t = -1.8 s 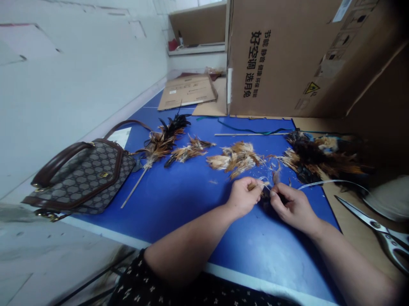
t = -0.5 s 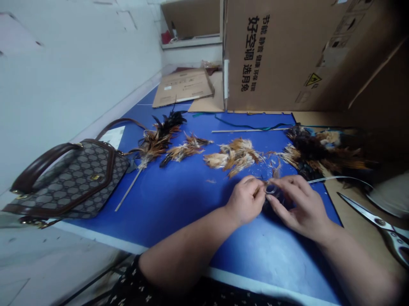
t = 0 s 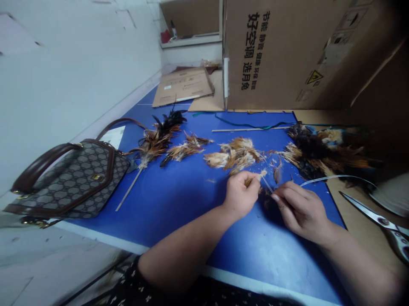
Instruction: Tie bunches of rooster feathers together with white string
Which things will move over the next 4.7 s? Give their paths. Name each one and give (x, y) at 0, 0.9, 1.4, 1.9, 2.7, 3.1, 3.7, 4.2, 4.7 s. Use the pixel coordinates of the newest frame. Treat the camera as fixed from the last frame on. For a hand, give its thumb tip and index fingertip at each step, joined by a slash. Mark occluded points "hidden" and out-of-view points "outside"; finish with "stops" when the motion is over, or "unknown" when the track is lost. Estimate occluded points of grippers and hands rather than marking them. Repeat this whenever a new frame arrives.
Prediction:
small tan and brown feather bunch: (259, 178) (265, 188) (264, 185) (264, 184) (268, 190) (265, 187) (268, 192) (268, 195) (269, 187)
white string: (307, 183) (316, 180) (316, 180) (315, 180) (311, 182) (311, 182) (310, 181) (311, 181) (317, 181)
left hand: (262, 178)/(260, 181) (273, 187)/(267, 190) (268, 182)/(263, 185) (270, 182)/(263, 186) (274, 187)/(269, 191) (271, 191)/(268, 182) (266, 187)/(264, 190) (265, 190)/(264, 192) (268, 181)/(266, 179)
right hand: (276, 201)/(275, 204) (279, 188)/(275, 180) (280, 186)/(279, 182) (276, 185)/(274, 184) (274, 188)/(270, 187) (276, 184)/(275, 188) (274, 188)/(269, 188) (276, 185)/(275, 191) (280, 181)/(275, 187)

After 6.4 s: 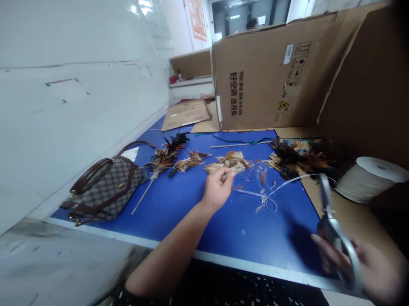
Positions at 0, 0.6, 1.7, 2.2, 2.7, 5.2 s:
small tan and brown feather bunch: (229, 173) (219, 184) (216, 195) (215, 196) (214, 198) (192, 168)
white string: (280, 187) (274, 192) (270, 194) stops
large silver scissors: (330, 219) (239, 225) (232, 221) (231, 222) (232, 222) (322, 196)
left hand: (233, 173)/(233, 173) (223, 183)/(219, 181) (221, 194)/(220, 196) (219, 194)/(218, 196) (220, 195)/(218, 197) (190, 172)/(195, 170)
right hand: (313, 244)/(327, 259) (244, 228)/(234, 252) (235, 223)/(229, 246) stops

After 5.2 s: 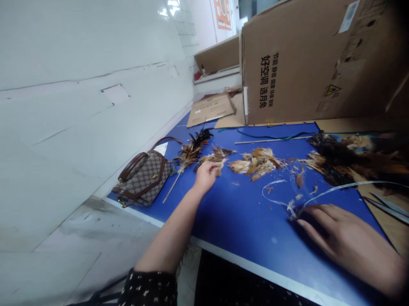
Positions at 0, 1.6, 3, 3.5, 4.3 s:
white string: (308, 201) hidden (341, 183) stops
small pale feather tuft: hidden (293, 211) (280, 192) (265, 185) (281, 198)
left hand: (215, 169)/(219, 167) (255, 176)/(257, 161) (275, 187)/(277, 191) (265, 180)/(264, 183) (282, 195)/(284, 196)

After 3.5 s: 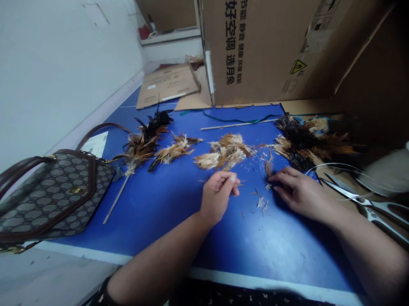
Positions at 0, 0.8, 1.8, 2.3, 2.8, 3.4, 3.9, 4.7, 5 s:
small pale feather tuft: (235, 182) (253, 194) (242, 186) (243, 186) (242, 186) (243, 186) (248, 188) (246, 189) (240, 184)
left hand: (235, 176)/(235, 178) (253, 192)/(256, 190) (246, 184)/(245, 187) (247, 184)/(246, 186) (245, 183)/(245, 185) (246, 184)/(246, 186) (249, 187)/(249, 187) (248, 186)/(246, 190) (242, 181)/(241, 185)
right hand: (276, 187)/(268, 183) (254, 195)/(254, 202) (265, 194)/(262, 196) (261, 193)/(261, 196) (262, 200)/(260, 204) (261, 201)/(257, 204) (259, 188)/(258, 191) (259, 195)/(261, 198) (270, 202)/(267, 204)

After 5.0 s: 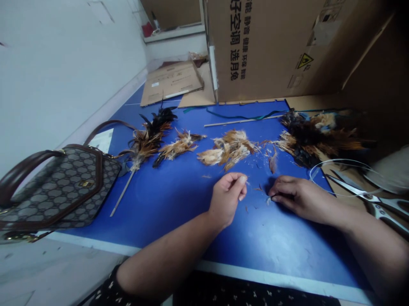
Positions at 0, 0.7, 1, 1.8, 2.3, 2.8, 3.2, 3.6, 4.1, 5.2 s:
small pale feather tuft: (244, 179) (255, 192) (255, 193) (260, 195) (254, 189) (243, 176) (240, 174) (241, 175) (238, 177) (252, 191)
single brown feather: (272, 162) (272, 162) (272, 162) (272, 162) (271, 166) (265, 166) (249, 189) (246, 191) (247, 196) hidden
left hand: (247, 176)/(245, 180) (260, 188)/(256, 193) (261, 188)/(256, 194) (265, 194)/(262, 201) (260, 187)/(254, 195) (245, 175)/(244, 181) (241, 172)/(243, 173) (242, 173)/(243, 175) (241, 173)/(243, 178) (257, 188)/(257, 201)
right hand: (274, 197)/(271, 200) (264, 196)/(263, 198) (263, 196)/(261, 198) (270, 194)/(262, 196) (276, 175)/(271, 176) (273, 165)/(265, 164) (264, 190)/(250, 183) (259, 192)/(246, 183) (255, 197)/(241, 190) (258, 187)/(254, 190)

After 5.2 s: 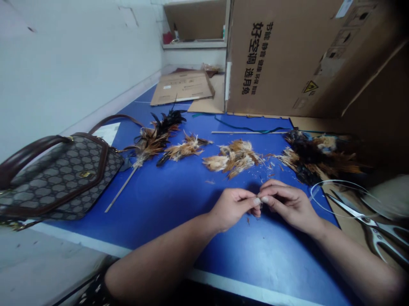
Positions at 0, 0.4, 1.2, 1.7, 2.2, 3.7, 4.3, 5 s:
small pale feather tuft: (258, 201) (253, 194) (249, 188) (248, 188) (248, 188) (255, 193) (252, 190) (255, 194)
long brown and cream feather: hidden hidden hidden (265, 165) (271, 185) (262, 198) (264, 203) (255, 204)
left hand: (264, 199)/(261, 212) (258, 193)/(255, 202) (254, 186)/(252, 193) (253, 184)/(250, 191) (253, 185)/(250, 192) (257, 188)/(258, 192) (253, 186)/(251, 191) (258, 190)/(255, 196)
right hand: (264, 198)/(259, 201) (264, 202)/(253, 190) (269, 151)/(268, 153) (275, 165)/(272, 162) (294, 169)/(291, 163) (262, 196)/(262, 199) (264, 197)/(258, 194) (260, 199)/(257, 201)

